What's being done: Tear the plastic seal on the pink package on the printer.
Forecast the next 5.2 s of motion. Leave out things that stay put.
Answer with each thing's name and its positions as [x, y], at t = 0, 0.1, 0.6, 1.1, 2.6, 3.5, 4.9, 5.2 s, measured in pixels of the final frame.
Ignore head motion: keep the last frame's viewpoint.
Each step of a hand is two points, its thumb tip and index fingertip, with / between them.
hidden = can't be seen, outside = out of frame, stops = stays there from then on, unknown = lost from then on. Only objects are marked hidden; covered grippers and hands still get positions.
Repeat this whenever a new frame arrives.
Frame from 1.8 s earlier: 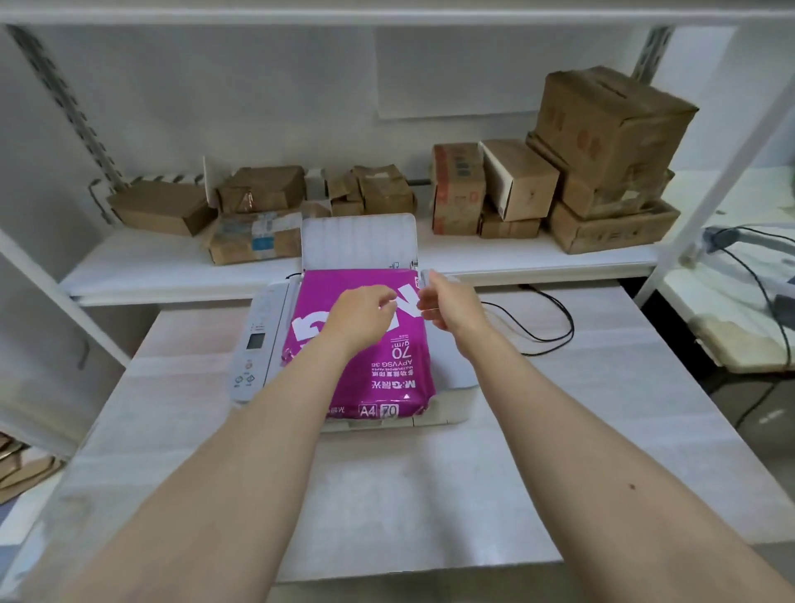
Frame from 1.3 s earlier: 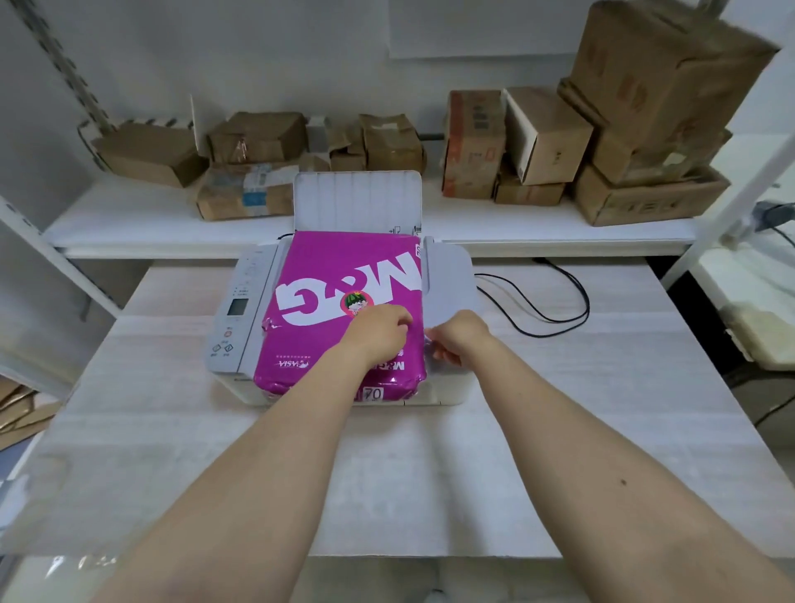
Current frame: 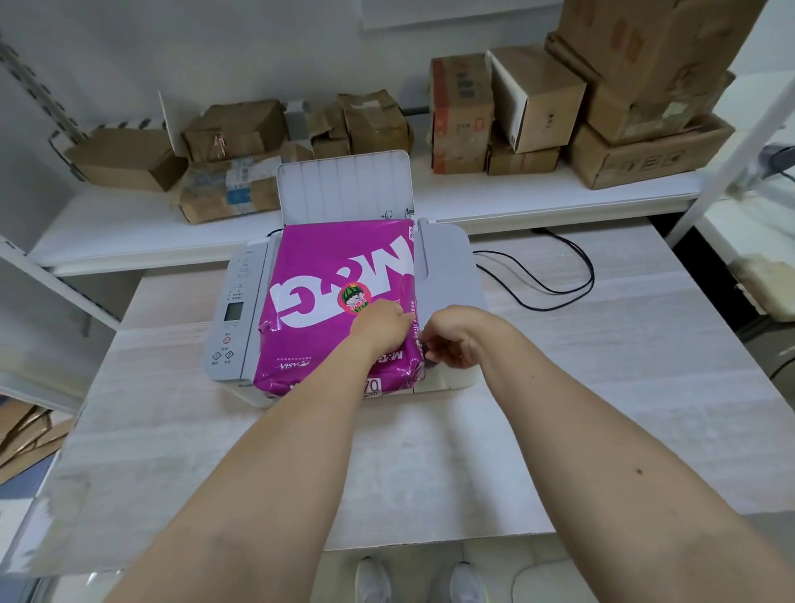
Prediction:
pink M&G paper package: [342, 305] [342, 303] [341, 304] [342, 304] [342, 306] [343, 309] [327, 322] [333, 318]
clear plastic sealing strip: hidden hidden [420, 360] [419, 352] [434, 373] [430, 378] [377, 472] [390, 461]
left hand: [407, 313]/[396, 332] [407, 312]/[397, 335] [403, 311]/[395, 328] [405, 311]/[401, 328] [417, 330]/[392, 348] [411, 348]/[406, 360] [401, 401]/[377, 416] [382, 403]/[380, 421]
right hand: [433, 340]/[426, 341] [431, 341]/[424, 343] [433, 353]/[428, 355] [417, 351]/[422, 353] [429, 373]/[456, 365] [438, 372]/[438, 376] [382, 456]/[385, 470] [459, 392]/[457, 396]

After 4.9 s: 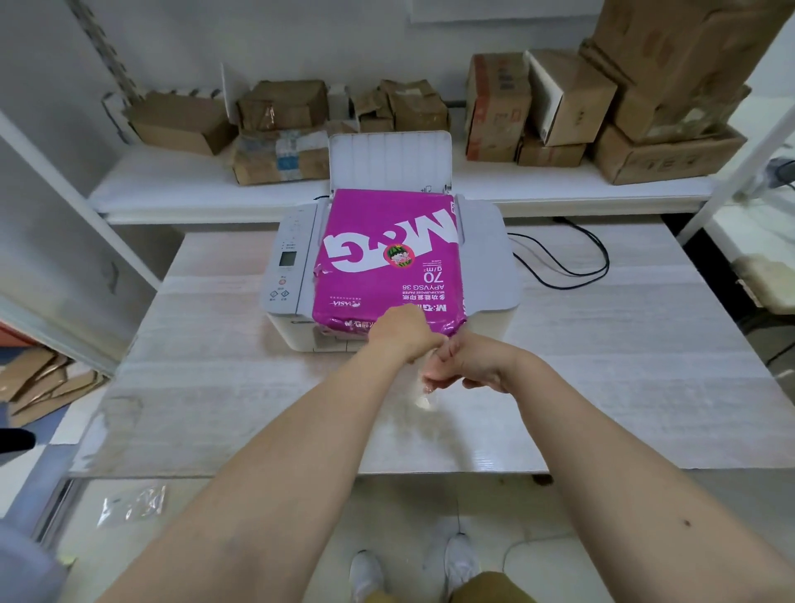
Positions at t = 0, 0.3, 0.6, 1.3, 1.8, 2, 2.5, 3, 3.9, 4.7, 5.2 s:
clear plastic sealing strip: [426, 385] [433, 384] [438, 384] [430, 371] [406, 360] [371, 366] [327, 366] [294, 404] [326, 361] [331, 369] [288, 408]
left hand: [442, 338]/[422, 347] [424, 341]/[424, 353] [431, 334]/[430, 343] [432, 333]/[428, 345] [409, 344]/[403, 352] [374, 355]/[368, 360] [308, 386]/[307, 395] [331, 381]/[349, 330] [281, 402]/[309, 381] [321, 451]/[325, 407] [358, 330]/[341, 343]
right hand: [429, 375]/[435, 382] [495, 333]/[493, 335] [436, 328]/[430, 310] [432, 325]/[429, 307] [433, 321]/[433, 306] [434, 322]/[434, 306] [439, 320]/[441, 301] [374, 339]/[378, 324] [381, 323]/[373, 309] [381, 322]/[374, 314] [358, 331]/[376, 318]

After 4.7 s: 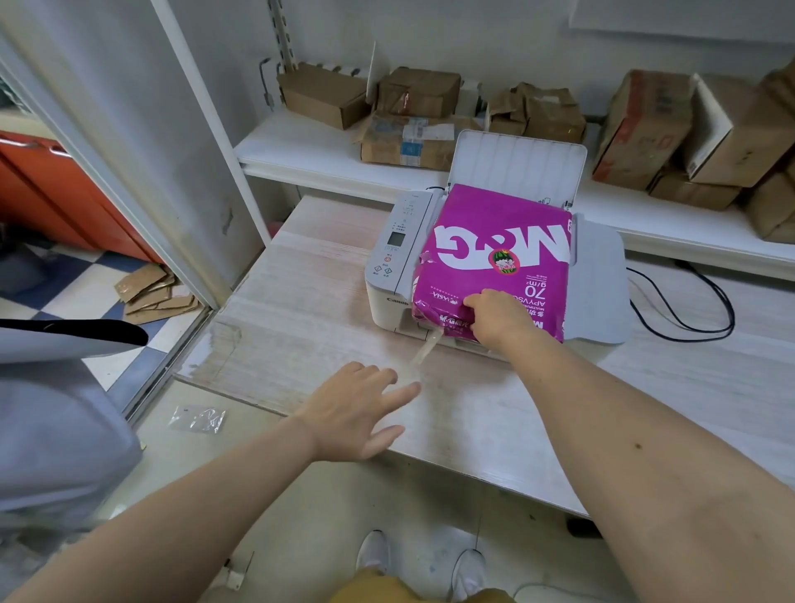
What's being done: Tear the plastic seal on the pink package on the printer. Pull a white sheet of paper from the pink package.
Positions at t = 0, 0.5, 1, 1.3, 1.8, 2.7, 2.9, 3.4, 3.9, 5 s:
clear plastic sealing strip: [424, 352] [370, 375] [400, 347] [420, 328] [385, 316] [376, 291] [377, 291] [348, 316] stops
left hand: [398, 424]/[409, 385] [450, 323]/[430, 331] [433, 326]/[422, 337] [414, 322]/[406, 324] [371, 308]/[355, 321] [376, 314]/[357, 298] [376, 302]/[355, 294] [431, 307]/[424, 312] [447, 313]/[453, 298] [447, 320]/[456, 315]
right hand: [475, 321]/[468, 312] [451, 323]/[469, 316] [450, 317]/[471, 306] [453, 318]/[474, 305] [457, 321]/[479, 306] [471, 297]/[481, 317] [473, 287]/[492, 302] [462, 284]/[492, 296] [537, 305]/[533, 305] [506, 325]/[497, 321]

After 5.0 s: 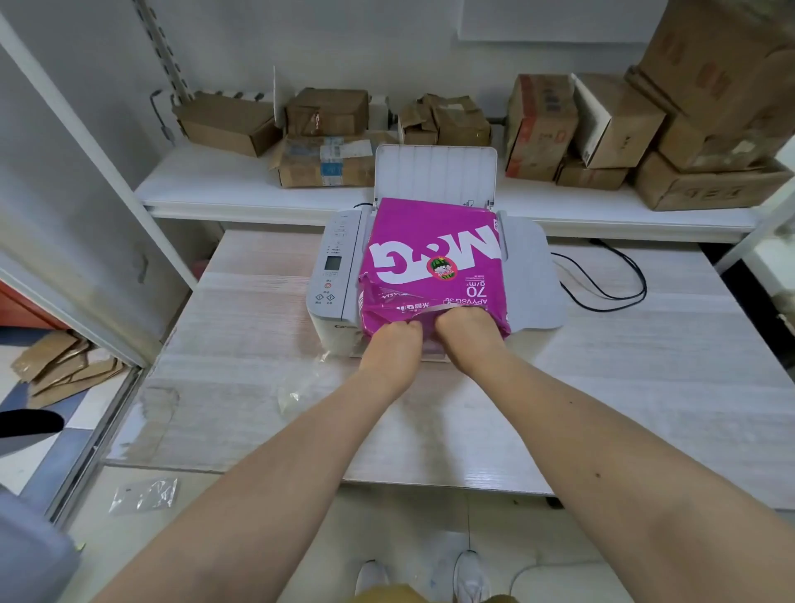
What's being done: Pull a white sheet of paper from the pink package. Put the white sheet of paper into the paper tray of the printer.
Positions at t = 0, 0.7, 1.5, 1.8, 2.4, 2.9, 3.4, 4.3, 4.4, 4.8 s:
pink M&G paper package: [434, 267] [432, 269] [431, 268] [430, 268] [420, 321] stops
white sheet of paper: hidden [433, 335] [437, 339] [445, 365] [407, 384] [415, 387] [404, 373] [419, 210] [435, 180] [450, 159]
left hand: [399, 339]/[407, 331] [406, 337]/[406, 330] [404, 311]/[409, 309] [405, 328]/[406, 338] [373, 365]/[353, 361] [341, 395]/[358, 394] [310, 380]/[316, 376] [343, 221]/[346, 225] [361, 215]/[368, 217] [401, 185]/[406, 181]
right hand: [457, 331]/[448, 329] [462, 317]/[456, 320] [470, 375]/[461, 369] [458, 390]/[450, 402] [455, 396]/[431, 392] [443, 380]/[454, 400] [479, 387]/[469, 408] [483, 201]/[480, 203] [496, 174]/[491, 175] [501, 178]/[490, 171]

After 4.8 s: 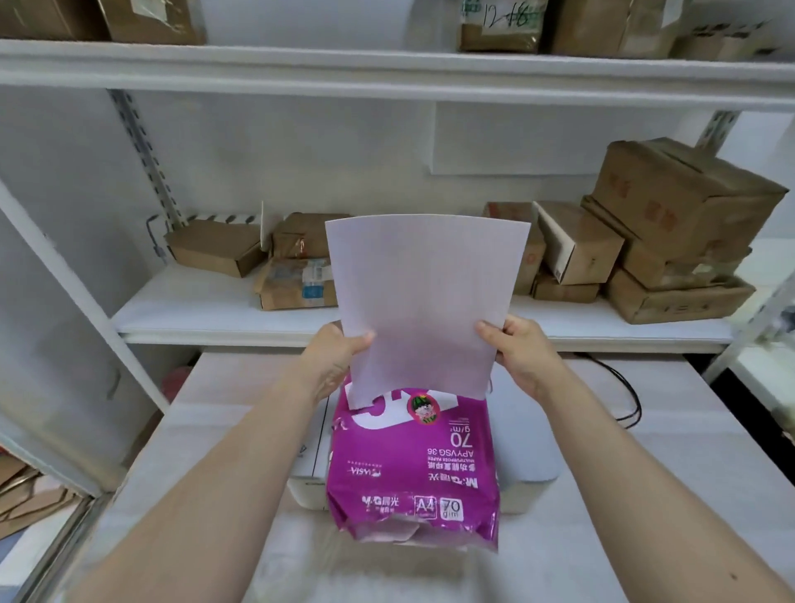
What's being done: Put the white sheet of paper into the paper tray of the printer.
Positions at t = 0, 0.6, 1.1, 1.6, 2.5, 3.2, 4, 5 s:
white sheet of paper: [424, 310] [424, 315] [423, 312] [421, 311] [431, 250] [420, 243] [415, 269] [414, 289]
left hand: [376, 335]/[381, 331] [389, 340]/[385, 337] [388, 349]/[385, 344] [382, 344]/[381, 337] [387, 281]/[383, 281] [373, 273]/[376, 271] [371, 292]/[375, 290] [373, 306]/[371, 306]
right hand: [476, 326]/[464, 320] [457, 349]/[451, 337] [455, 361]/[447, 354] [453, 350]/[447, 339] [481, 280]/[481, 292] [465, 264]/[467, 275] [455, 282]/[461, 288] [457, 316]/[463, 320]

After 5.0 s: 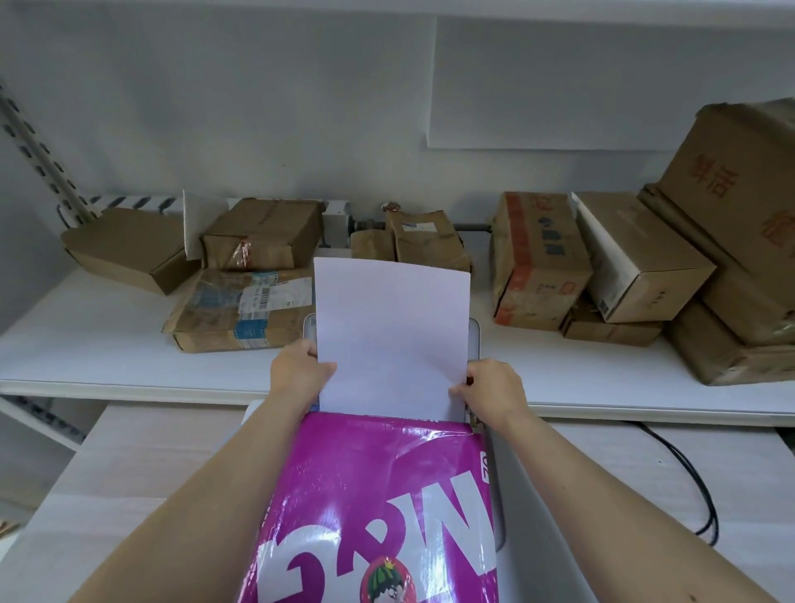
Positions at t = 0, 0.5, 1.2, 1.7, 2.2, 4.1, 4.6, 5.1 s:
left hand: [328, 366]/[324, 369] [326, 373]/[319, 383] [321, 384]/[317, 389] [325, 391]/[311, 393] [314, 427]/[310, 444] [302, 415]/[304, 418] [290, 417]/[316, 417] [293, 416]/[321, 422]
right hand: [455, 385]/[463, 392] [458, 360]/[464, 377] [462, 356]/[473, 353] [414, 396]/[426, 414] [401, 442]/[410, 445] [458, 426]/[486, 388] [458, 424]/[492, 381] [459, 425]/[491, 380]

